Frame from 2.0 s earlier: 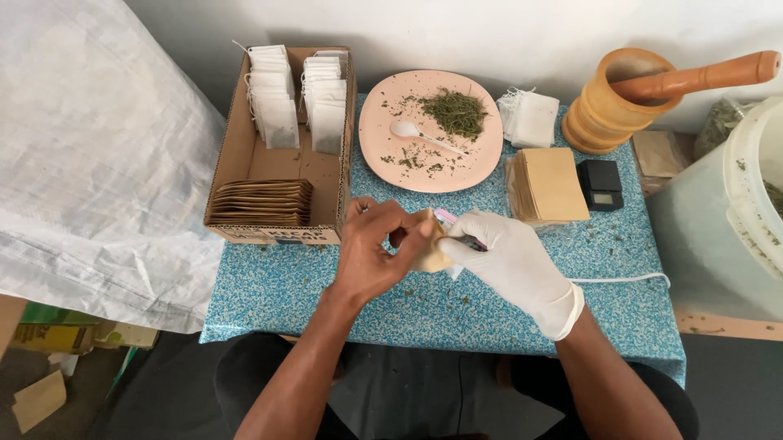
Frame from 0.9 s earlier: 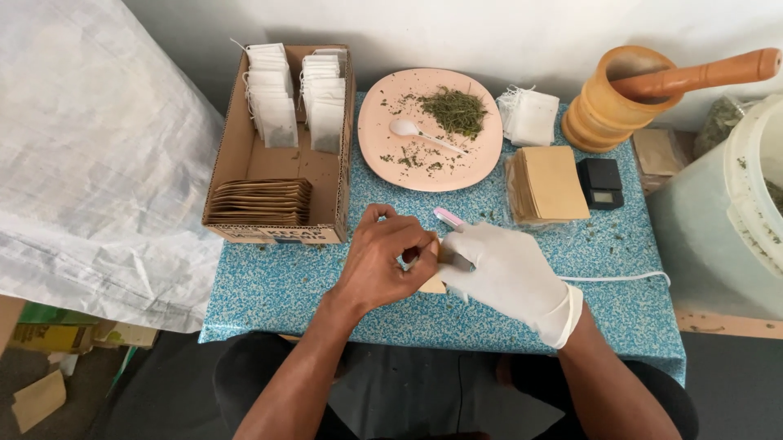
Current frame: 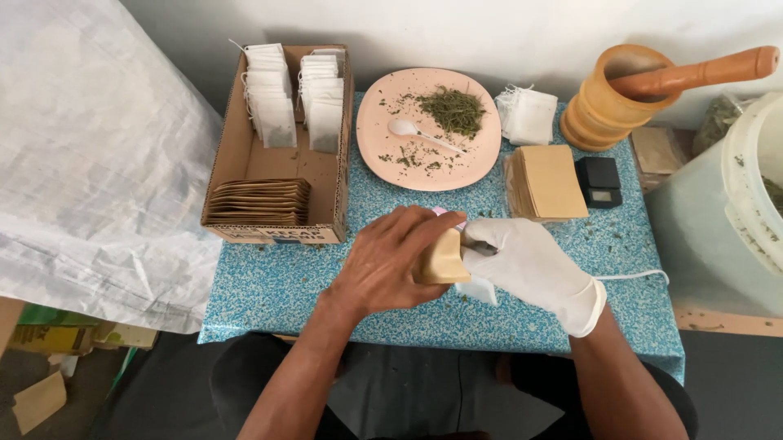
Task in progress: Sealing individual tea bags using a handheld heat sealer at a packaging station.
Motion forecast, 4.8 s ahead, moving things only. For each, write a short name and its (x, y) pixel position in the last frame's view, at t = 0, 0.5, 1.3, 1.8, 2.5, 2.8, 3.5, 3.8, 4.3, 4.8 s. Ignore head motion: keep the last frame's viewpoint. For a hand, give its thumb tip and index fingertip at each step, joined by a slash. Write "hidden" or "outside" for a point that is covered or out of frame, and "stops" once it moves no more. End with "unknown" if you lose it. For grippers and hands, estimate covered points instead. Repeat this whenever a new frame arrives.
brown kraft paper pouch: (443, 259) (452, 273) (459, 279) (445, 260) (449, 258) (446, 252) (441, 246) (434, 236) (429, 232) (422, 232)
white filled tea bag: (476, 288) (476, 288) (488, 254) (496, 233) (494, 227) (484, 221) (478, 213) (457, 210) (445, 214) (434, 220)
left hand: (447, 282)/(463, 217) (464, 305)/(474, 232) (463, 306)/(475, 250) (459, 286)/(456, 219) (469, 293)/(454, 215) (468, 290)/(446, 208) (467, 283)/(441, 198) (462, 262)/(428, 174) (449, 250)/(421, 190) (441, 240)/(417, 201)
right hand: (458, 248)/(457, 246) (449, 269)/(454, 272) (481, 260)/(455, 238) (488, 237)/(479, 226) (501, 227)/(497, 224) (490, 222)/(482, 215) (477, 226)/(472, 206) (459, 227)/(447, 216) (454, 221)/(442, 197) (449, 228)/(437, 217)

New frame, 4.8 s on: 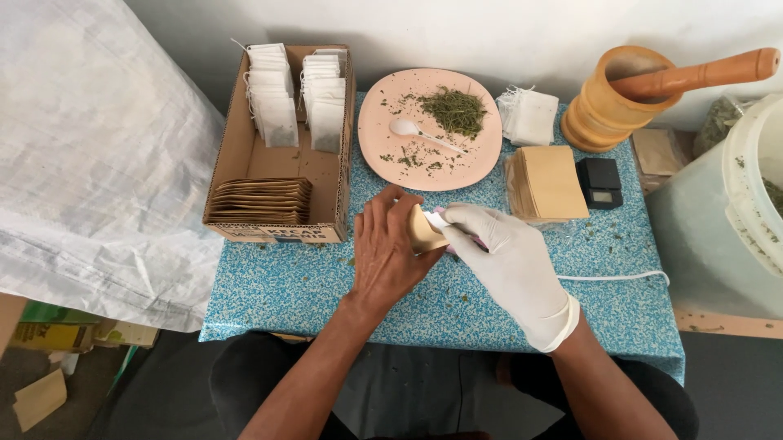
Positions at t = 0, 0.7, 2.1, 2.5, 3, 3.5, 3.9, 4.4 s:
brown kraft paper pouch: (423, 232) (421, 233) (423, 233) (423, 233) (439, 228) (445, 219) (450, 237) (448, 253)
left hand: (442, 240)/(418, 201) (429, 236)/(417, 216) (436, 237)/(419, 220) (441, 235)/(420, 220) (450, 242)/(436, 213) (404, 204)/(432, 209) (420, 222)/(443, 203) (445, 259)/(454, 234)
right hand: (450, 228)/(438, 216) (424, 239)/(412, 224) (416, 252)/(407, 232) (412, 254)/(403, 232) (417, 247)/(412, 219) (474, 223)/(452, 219) (473, 261)/(447, 255) (463, 285)/(440, 267)

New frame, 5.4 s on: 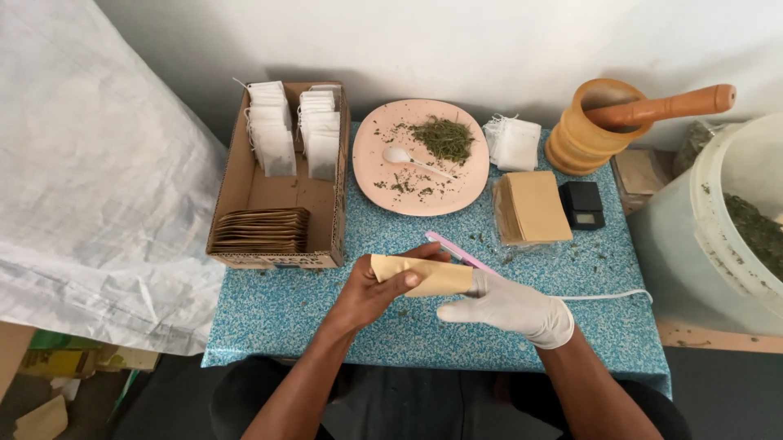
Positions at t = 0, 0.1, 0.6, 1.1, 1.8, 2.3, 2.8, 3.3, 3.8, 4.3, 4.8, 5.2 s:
brown kraft paper pouch: (423, 275) (425, 274) (442, 258) (439, 248) (428, 220) (432, 240) (430, 256) (422, 271) (421, 275) (425, 283) (426, 285) (427, 292)
left hand: (429, 276)/(440, 257) (430, 272)/(443, 257) (412, 270)/(420, 255) (416, 257)/(424, 254) (418, 239)/(415, 225) (427, 257)/(431, 246) (431, 267)/(433, 254) (425, 269)/(425, 259) (414, 262)/(413, 267) (411, 265)/(408, 274) (411, 256)/(413, 259) (412, 260)/(417, 251)
right hand: (439, 313)/(416, 287) (438, 303)/(413, 278) (447, 279)/(422, 251) (440, 266)/(425, 246) (423, 263)/(428, 246) (430, 254)/(420, 258) (430, 262)/(426, 269) (426, 265)/(422, 269) (424, 268)/(420, 266) (424, 260)/(422, 265) (423, 260)/(420, 274) (438, 255)/(448, 273)

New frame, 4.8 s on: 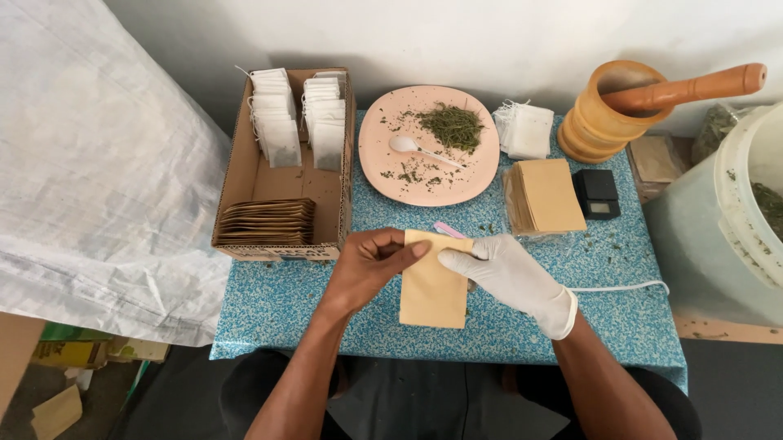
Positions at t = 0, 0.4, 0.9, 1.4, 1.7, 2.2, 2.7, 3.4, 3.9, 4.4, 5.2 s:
brown kraft paper pouch: (436, 279) (437, 286) (430, 283) (425, 279) (445, 248) (409, 226) (411, 228) (433, 244) (438, 250) stops
pink handheld heat sealer: (451, 232) (451, 232) (451, 232) (451, 232) (451, 232) (451, 232) (469, 255) (507, 236) (487, 235) (479, 232) (478, 232)
left hand: (420, 249)/(422, 251) (422, 252)/(426, 243) (413, 242)/(417, 236) (404, 236)/(410, 226) (432, 253)/(440, 236) (385, 228)/(392, 234) (392, 229)/(397, 235) (419, 242)/(419, 254) (420, 246)/(427, 248) stops
right hand: (432, 253)/(430, 267) (448, 248)/(458, 266) (446, 246)/(436, 225) (446, 247)/(436, 222) (467, 225)/(464, 186) (459, 275)/(479, 238) (461, 276)/(473, 241) (496, 262)/(495, 207) (468, 254)/(468, 206) (469, 251)/(466, 214) (471, 248)/(467, 214)

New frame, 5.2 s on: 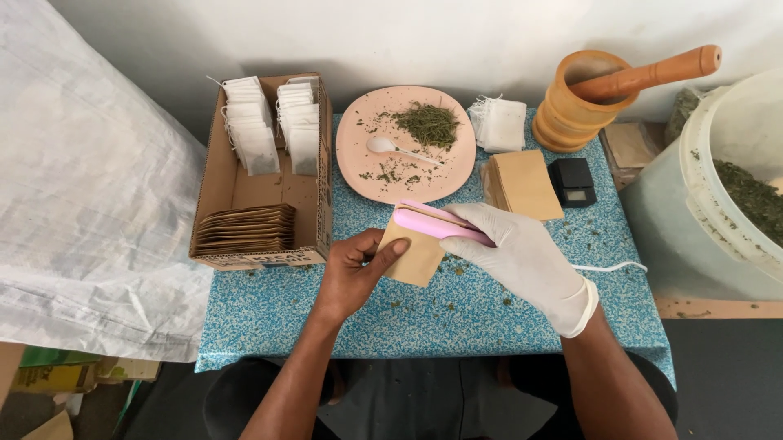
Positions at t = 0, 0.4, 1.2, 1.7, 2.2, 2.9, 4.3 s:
brown kraft paper pouch: (412, 249) (412, 250) (410, 264) (402, 268) (402, 263) (405, 262) (397, 265)
pink handheld heat sealer: (444, 225) (444, 225) (420, 245) (420, 245) (412, 245) (407, 249) (406, 249)
left hand: (398, 245)/(405, 249) (396, 248)/(401, 250) (406, 256)/(406, 222) (400, 249)/(401, 227) (397, 250)/(397, 227) stops
right hand: (444, 243)/(440, 209) (441, 243)/(438, 211) (427, 257)/(420, 230) (429, 254)/(415, 215) (433, 257)/(414, 241) (431, 256)/(394, 238) (436, 260)/(412, 240)

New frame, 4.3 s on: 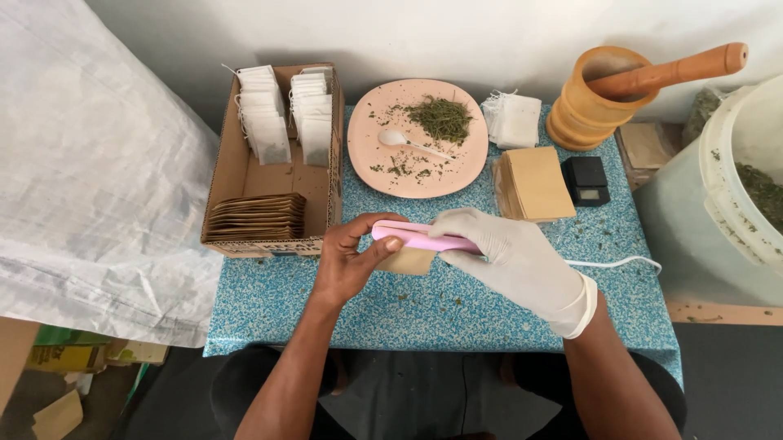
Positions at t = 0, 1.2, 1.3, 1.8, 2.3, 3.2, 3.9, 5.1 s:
brown kraft paper pouch: (407, 258) (420, 259) (418, 261) (423, 260) (410, 260) (410, 239) (406, 227) (409, 217)
left hand: (403, 241)/(404, 220) (418, 251)/(416, 225) (416, 251)/(415, 225) (418, 250)/(419, 226) (404, 243)/(407, 222) (407, 251)/(409, 224) (423, 244)/(400, 231) (404, 232)/(401, 215)
right hand: (447, 254)/(424, 232) (438, 254)/(394, 228) (443, 254)/(397, 235) (445, 266)/(432, 195) (446, 255)/(415, 223) (440, 251)/(417, 221) (421, 252)/(413, 236) (431, 242)/(415, 219)

